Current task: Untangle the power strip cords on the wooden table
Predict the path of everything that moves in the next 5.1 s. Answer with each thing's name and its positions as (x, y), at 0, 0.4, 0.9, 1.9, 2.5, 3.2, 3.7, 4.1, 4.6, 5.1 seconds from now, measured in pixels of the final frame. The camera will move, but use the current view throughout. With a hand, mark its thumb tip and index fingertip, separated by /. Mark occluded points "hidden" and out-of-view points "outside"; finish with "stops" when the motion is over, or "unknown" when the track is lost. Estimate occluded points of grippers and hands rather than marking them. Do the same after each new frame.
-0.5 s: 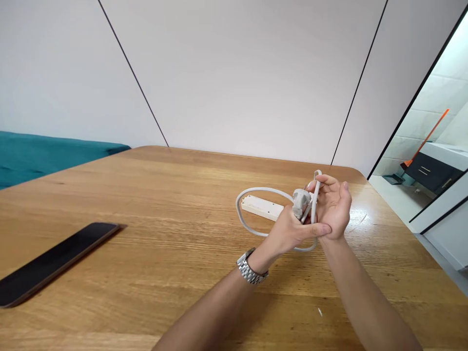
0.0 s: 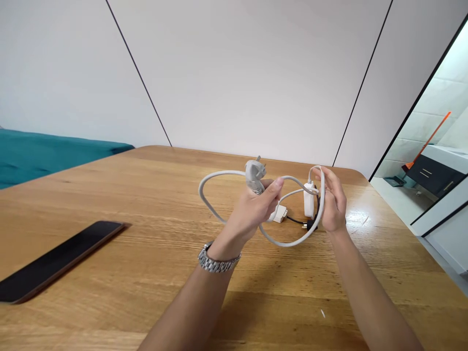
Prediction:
white power strip with gray cord: (309, 200) (300, 201) (300, 202) (328, 278) (278, 258) (319, 282) (334, 283) (365, 272) (411, 252) (409, 258)
left hand: (285, 177)/(274, 201) (327, 214)/(311, 214) (280, 203)/(288, 205) (211, 243)/(200, 247) unknown
right hand: (324, 187)/(320, 169) (310, 190)/(301, 189) (317, 184)/(311, 184) (301, 248)/(302, 246) (289, 231)/(290, 230) (315, 257)/(316, 244) (292, 314)/(281, 282) (341, 296)/(329, 298) (372, 244)/(375, 248) (352, 218)/(351, 219)

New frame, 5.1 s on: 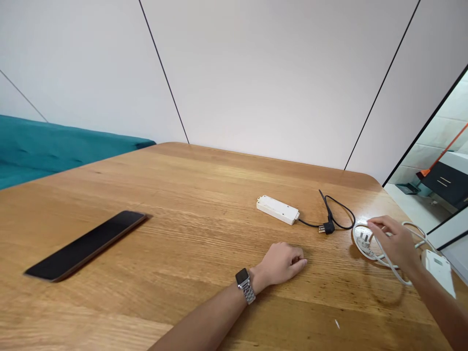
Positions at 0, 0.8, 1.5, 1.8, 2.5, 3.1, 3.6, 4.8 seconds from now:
cream power strip with black cord: (278, 210) (273, 206) (278, 211) (279, 211) (280, 211) (277, 211) (283, 214) (286, 222)
left hand: (304, 261)/(298, 268) (324, 204)/(319, 184) (229, 141)/(240, 152) (177, 136)/(183, 151) (228, 141)/(232, 138) (81, 154)/(104, 163) (219, 152)/(225, 157) (136, 129)/(149, 105)
right hand: (368, 224)/(367, 226) (344, 180)/(336, 197) (294, 225)/(298, 229) (325, 190)/(326, 202) (277, 219)/(283, 198) (280, 220)/(282, 225) (326, 196)/(335, 211) (244, 292)/(274, 283)

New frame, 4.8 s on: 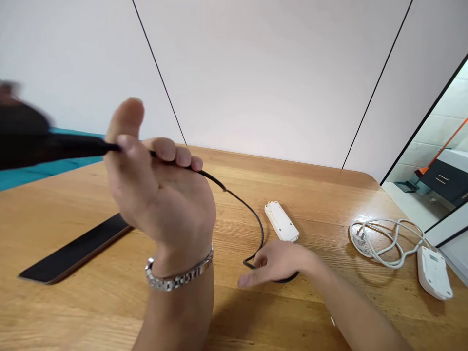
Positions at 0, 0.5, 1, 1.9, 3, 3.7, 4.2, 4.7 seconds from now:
cream power strip with black cord: (282, 221) (285, 216) (286, 211) (283, 208) (285, 214) (283, 215) (290, 216) (290, 216)
left hand: (121, 128)/(134, 104) (248, 171)/(253, 174) (268, 177)/(271, 181) (261, 171)/(264, 174) (215, 166)/(210, 172) (231, 151)/(233, 163) (296, 179)/(292, 188) unknown
right hand: (239, 291)/(270, 282) (326, 189)/(325, 200) (290, 200)/(287, 200) (265, 225)/(272, 233) (304, 225)/(307, 225) (309, 196)/(312, 206) (298, 195)/(293, 204) (291, 204)/(288, 216)

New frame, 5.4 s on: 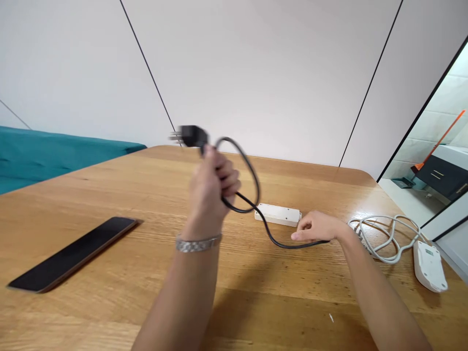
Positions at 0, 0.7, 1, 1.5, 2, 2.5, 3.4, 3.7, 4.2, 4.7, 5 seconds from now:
cream power strip with black cord: (279, 214) (274, 220) (287, 223) (271, 215) (264, 216) (252, 215) (231, 211) (232, 215) (266, 224) (290, 237) (288, 236)
left hand: (209, 142)/(212, 172) (281, 187)/(257, 192) (309, 207)/(291, 203) (321, 217)/(298, 216) (319, 228)/(308, 223) (307, 196)/(297, 208) (282, 184)/(271, 192) (290, 187)/(275, 192) (277, 168)/(265, 187) (263, 171)/(266, 185) (260, 163)/(263, 184)
right hand: (290, 238)/(305, 243) (301, 189)/(307, 206) (301, 188)/(303, 201) (322, 180)/(315, 195) (317, 177)/(305, 195) (326, 176)/(310, 196) (278, 216)/(285, 235) (301, 193)/(300, 213) (329, 184)/(308, 194) (287, 215)/(276, 209) (293, 212)/(276, 203)

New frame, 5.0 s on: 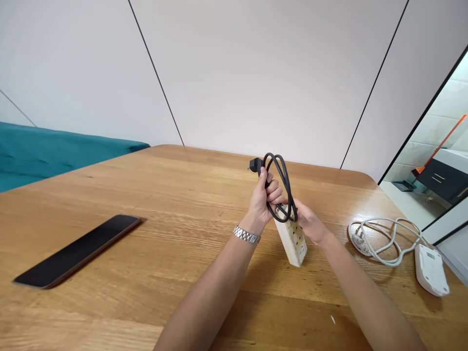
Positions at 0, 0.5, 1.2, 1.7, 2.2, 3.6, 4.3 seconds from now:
cream power strip with black cord: (291, 236) (287, 230) (285, 227) (291, 214) (300, 206) (281, 217) (271, 245)
left hand: (264, 164)/(266, 185) (258, 160)/(259, 183) (250, 161)/(252, 184) (241, 160)/(244, 182) (260, 163)/(256, 181) unknown
right hand: (296, 213)/(279, 203) (281, 228)/(277, 203) (278, 242)/(278, 211) (300, 223)/(298, 212) (311, 199)/(312, 201) (288, 223)/(287, 213) (283, 260)/(279, 227)

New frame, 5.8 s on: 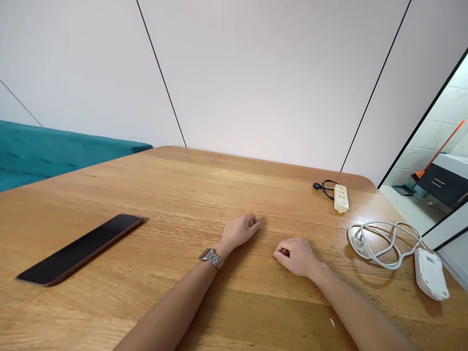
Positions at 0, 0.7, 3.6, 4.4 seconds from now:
left hand: (258, 223)/(255, 228) (258, 223)/(255, 228) (304, 231)/(279, 243) (279, 242)/(274, 254)

